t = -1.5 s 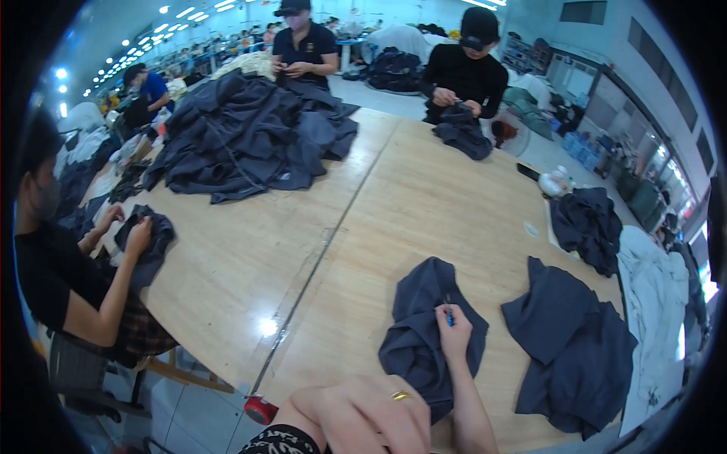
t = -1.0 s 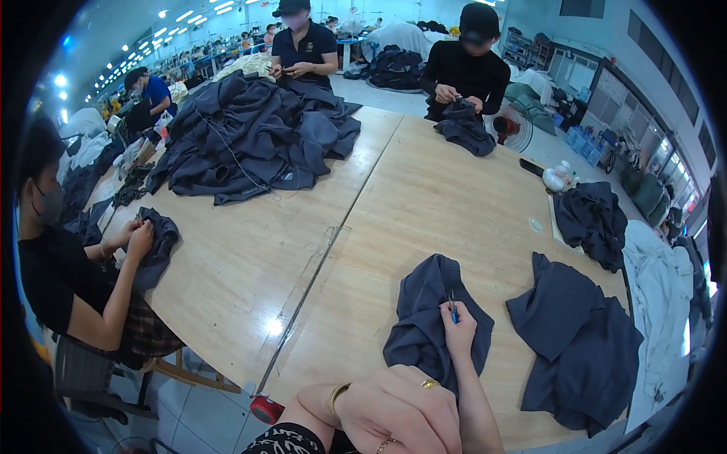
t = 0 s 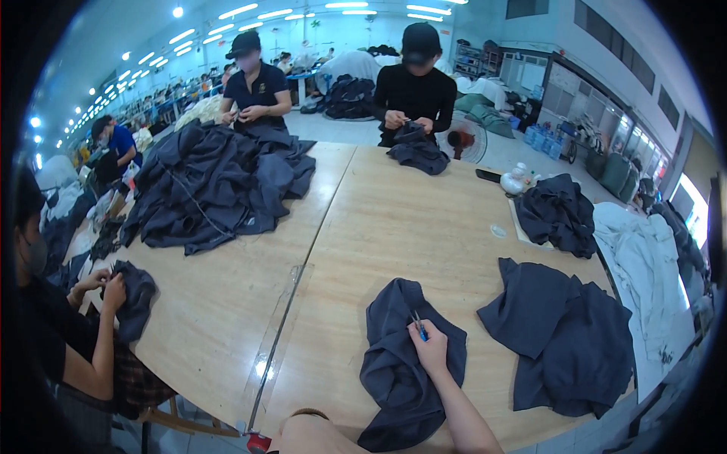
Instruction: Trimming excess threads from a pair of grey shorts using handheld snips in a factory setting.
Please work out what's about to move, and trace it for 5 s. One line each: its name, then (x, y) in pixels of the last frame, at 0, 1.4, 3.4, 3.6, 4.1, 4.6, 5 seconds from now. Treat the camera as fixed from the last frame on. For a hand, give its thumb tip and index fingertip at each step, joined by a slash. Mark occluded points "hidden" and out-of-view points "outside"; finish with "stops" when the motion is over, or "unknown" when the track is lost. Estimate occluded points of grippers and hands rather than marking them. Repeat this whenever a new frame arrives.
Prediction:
dark grey shorts: (403, 363) (403, 363) (403, 363) (403, 363) (403, 363) (408, 359) (408, 298)
blue thread snips: (420, 328) (427, 328) (547, 438) (507, 401) (497, 344) (471, 273) (592, 259)
left hand: outside (373, 431)/(384, 434) outside outside (365, 363)/(365, 347) (331, 343)/(328, 336) (245, 280)/(242, 273)
right hand: (414, 326)/(418, 325) (419, 323)/(422, 324) (532, 429)/(533, 425) (495, 397)/(496, 395) (484, 340)/(481, 340) (453, 278)/(459, 283) (571, 250)/(575, 248)

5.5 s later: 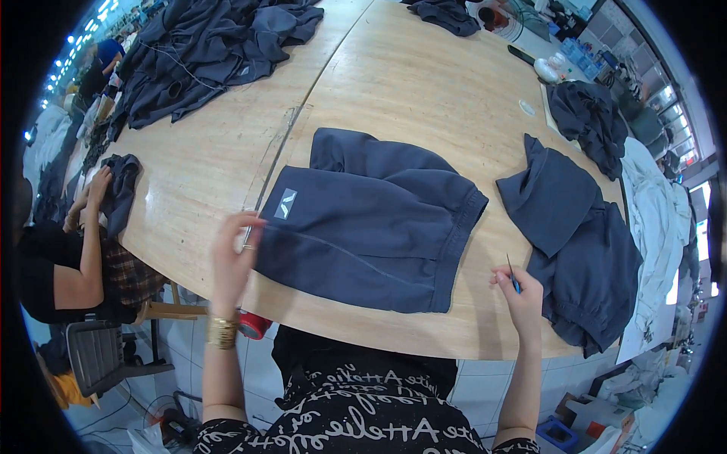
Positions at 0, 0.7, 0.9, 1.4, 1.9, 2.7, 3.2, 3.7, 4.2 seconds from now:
dark grey shorts: (373, 225) (373, 225) (373, 225) (348, 217) (352, 234) (415, 277) (427, 284) (412, 258) (363, 239)
blue thread snips: (515, 279) (490, 241) (469, 246) (467, 218) (497, 243) (510, 247) stops
left hand: (262, 234)/(264, 225) (346, 263)/(348, 254) (334, 249)/(337, 237) (419, 255)/(412, 205) (413, 265)/(406, 256) (494, 381)/(486, 368) (402, 207)/(402, 207) (383, 262)/(367, 225) (282, 177)/(324, 178)
right hand: (496, 276)/(495, 271) (483, 238)/(488, 227) (467, 242)/(471, 230) (447, 218)/(451, 202) (480, 244)/(488, 229) (389, 245)/(385, 231) (397, 255)/(387, 222) (373, 251)/(365, 210) (376, 264)/(371, 218)

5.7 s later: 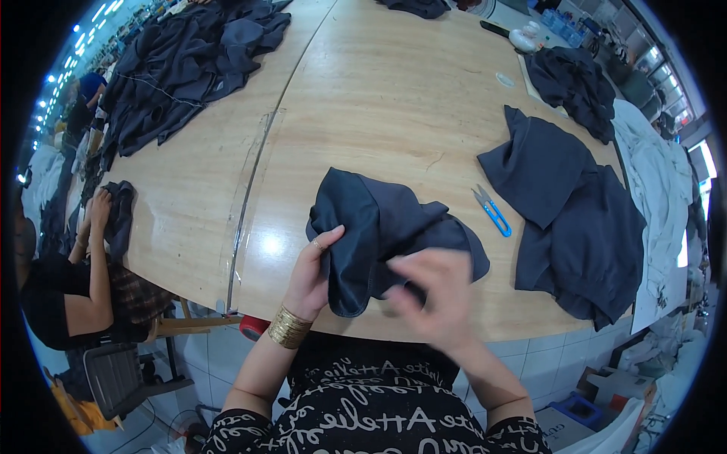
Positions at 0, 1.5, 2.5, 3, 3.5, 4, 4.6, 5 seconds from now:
dark grey shorts: (386, 233) (372, 250) (375, 250) (363, 250) (367, 243) (345, 244) (342, 203) (349, 200)
left hand: (335, 230)/(355, 222) (303, 221)/(329, 208) (278, 224)/(306, 212) (303, 239)/(331, 224) (301, 242)/(323, 225) (265, 255)/(275, 238) (238, 197)/(270, 181) (269, 222)/(291, 194)
right hand: (397, 283)/(397, 264) (458, 247)/(448, 231) (446, 204)/(447, 197) (396, 229)/(398, 204) (347, 326)/(330, 312) (404, 274)/(414, 251) (468, 160)/(474, 143) (345, 258)/(342, 213)

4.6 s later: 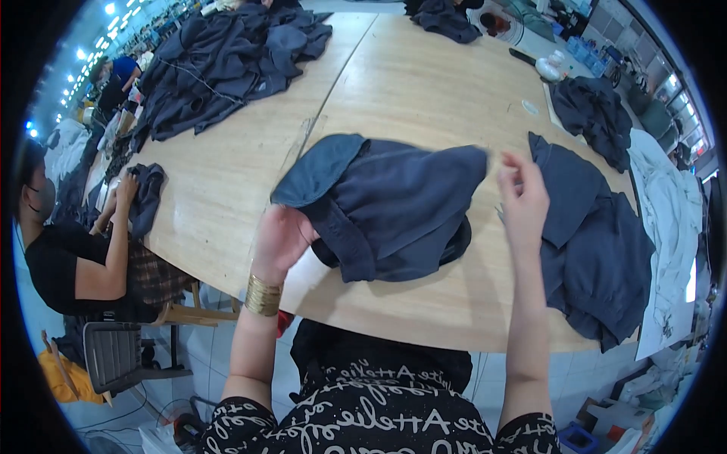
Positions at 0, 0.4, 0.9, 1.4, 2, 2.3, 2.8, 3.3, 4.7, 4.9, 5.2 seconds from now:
dark grey shorts: (381, 208) (389, 204) (385, 236) (384, 242) (393, 233) (389, 237) (387, 231) (391, 242) (379, 237) (376, 238) (375, 242)
blue thread snips: (501, 212) (501, 212) (501, 212) (501, 212) (501, 212) (501, 212) (501, 212) (509, 226) (401, 250) (393, 238) (386, 232)
left hand: (283, 190)/(316, 179) (315, 214)/(339, 192) (340, 244)/(356, 243) (334, 244)/(352, 232) (364, 246)/(359, 226) (351, 265)/(352, 253) (381, 263)/(381, 248) (386, 255)/(383, 245) (371, 242)/(366, 236) (371, 231)/(368, 227) (370, 234)/(367, 230)
right hand: (495, 178)/(501, 164) (377, 259)/(380, 216) (367, 314)/(364, 277) (414, 246)/(414, 233) (391, 244)/(397, 242) (401, 244)/(408, 241) (384, 257)/(390, 254) (508, 236)/(516, 226) (401, 268)/(413, 253) (403, 253)/(416, 244) (397, 250)/(411, 241)

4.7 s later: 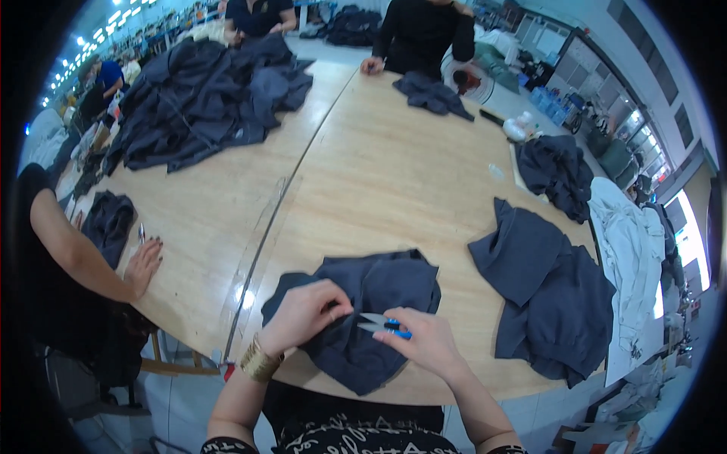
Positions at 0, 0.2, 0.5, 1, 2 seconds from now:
dark grey shorts: (358, 306) (355, 307) (353, 310) (360, 308) (406, 300)
blue thread snips: (386, 326) (382, 317) (375, 311) (377, 323) (500, 302)
left hand: (349, 310)/(344, 305) (349, 301)/(346, 296) (348, 302)/(345, 298) (338, 302)/(335, 298) (387, 328)/(389, 306)
right hand: (379, 335)/(389, 320) (381, 322)/(393, 312) (375, 319)/(388, 309) (373, 326)/(387, 320) (376, 337)/(381, 314)

